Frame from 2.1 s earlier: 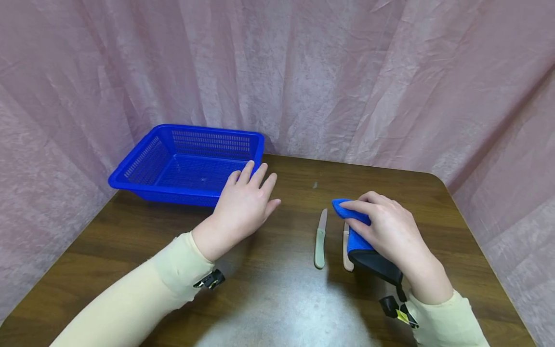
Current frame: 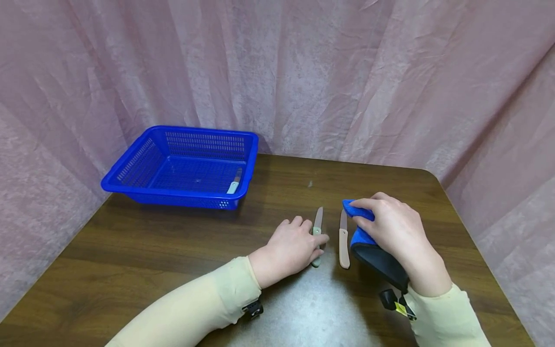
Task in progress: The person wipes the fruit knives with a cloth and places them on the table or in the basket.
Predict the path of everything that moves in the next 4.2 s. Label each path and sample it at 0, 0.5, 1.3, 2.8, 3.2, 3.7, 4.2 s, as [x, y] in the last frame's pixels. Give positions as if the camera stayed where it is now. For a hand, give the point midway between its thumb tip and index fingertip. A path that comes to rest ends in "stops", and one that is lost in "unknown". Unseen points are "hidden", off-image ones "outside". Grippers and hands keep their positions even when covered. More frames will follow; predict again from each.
blue cloth with black trim: [363, 239] [364, 238] [364, 237] [364, 237] [364, 237] [360, 233] [348, 230]
green-handled fruit knife: [317, 234] [317, 234] [314, 232] [311, 229] [304, 219] [289, 206] [277, 198]
left hand: [322, 245] [322, 248] [311, 235] [301, 230] [294, 222] [279, 211] [268, 203]
right hand: [349, 211] [350, 209] [351, 209] [352, 209] [351, 206] [347, 202] [335, 199]

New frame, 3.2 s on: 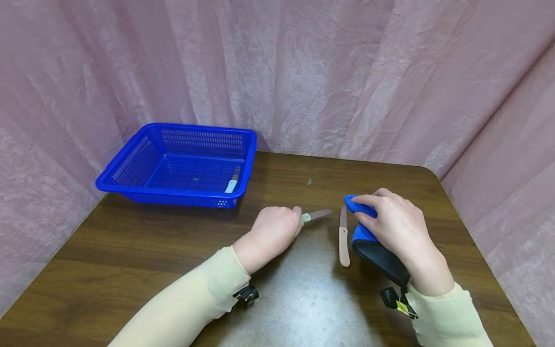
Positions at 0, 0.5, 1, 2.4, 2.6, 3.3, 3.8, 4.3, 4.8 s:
blue cloth with black trim: [364, 236] [361, 232] [349, 230] [314, 235] [314, 236] [315, 237] [319, 234] [325, 229] [329, 226]
green-handled fruit knife: [304, 219] [289, 206] [277, 198] [275, 197] [277, 200] [278, 200] [279, 198] [276, 196] [274, 195]
left hand: [294, 221] [279, 211] [267, 203] [266, 203] [268, 204] [270, 205] [269, 204] [267, 202] [266, 201]
right hand: [352, 206] [347, 201] [335, 198] [297, 200] [296, 201] [297, 202] [301, 200] [310, 196] [315, 193]

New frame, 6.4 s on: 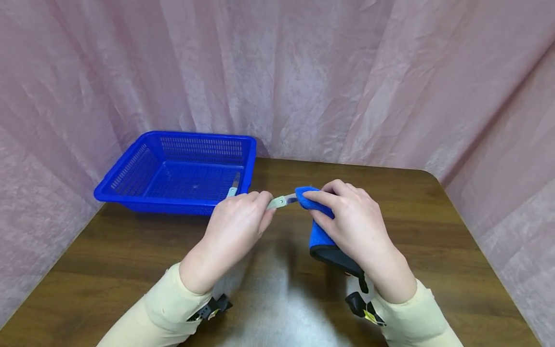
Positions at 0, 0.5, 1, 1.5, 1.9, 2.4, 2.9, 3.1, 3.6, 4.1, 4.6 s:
blue cloth with black trim: [323, 238] [317, 236] [314, 239] [314, 239] [318, 236] [323, 232] [328, 226] [330, 225] stops
left hand: [267, 208] [266, 205] [267, 206] [267, 208] [268, 207] [265, 205] [263, 203] [263, 202] stops
right hand: [304, 204] [299, 203] [296, 204] [296, 205] [300, 203] [306, 199] [313, 194] [315, 193] [319, 192] stops

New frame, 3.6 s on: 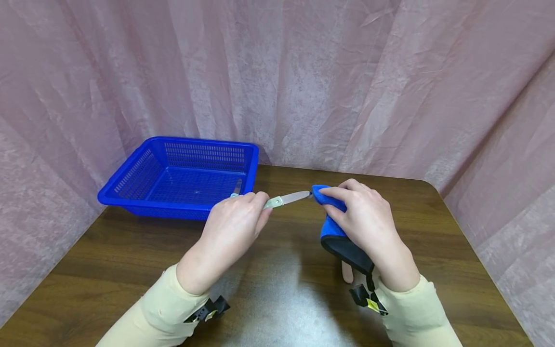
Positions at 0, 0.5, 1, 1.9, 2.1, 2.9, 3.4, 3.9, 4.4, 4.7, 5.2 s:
blue cloth with black trim: [334, 230] [335, 229] [334, 230] [331, 233] [330, 235] [319, 241] [312, 247] [312, 247] [313, 246] [314, 246] [317, 243]
right hand: [320, 199] [322, 197] [320, 197] [315, 199] [313, 200] [300, 207] [293, 212] [292, 213] [294, 211] [295, 211] [299, 209]

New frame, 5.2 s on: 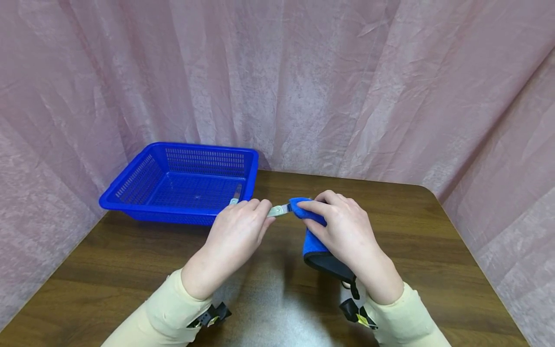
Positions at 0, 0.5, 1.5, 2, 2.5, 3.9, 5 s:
blue cloth with black trim: [317, 246] [319, 243] [324, 238] [327, 236] [326, 235] [312, 250] [319, 242]
right hand: [299, 212] [302, 210] [309, 205] [313, 204] [311, 203] [292, 216] [302, 209]

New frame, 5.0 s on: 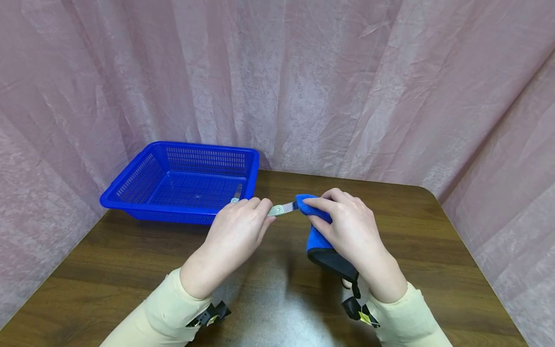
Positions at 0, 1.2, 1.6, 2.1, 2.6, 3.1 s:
blue cloth with black trim: [320, 242] [329, 234] [331, 233] [327, 236] [325, 236] hidden
green-handled fruit knife: [274, 210] [272, 208] [273, 207] [265, 206] [256, 201] hidden
left hand: [268, 216] [266, 213] [267, 210] [259, 209] [247, 205] unknown
right hand: [303, 209] [317, 203] [319, 201] [314, 203] [311, 204] unknown

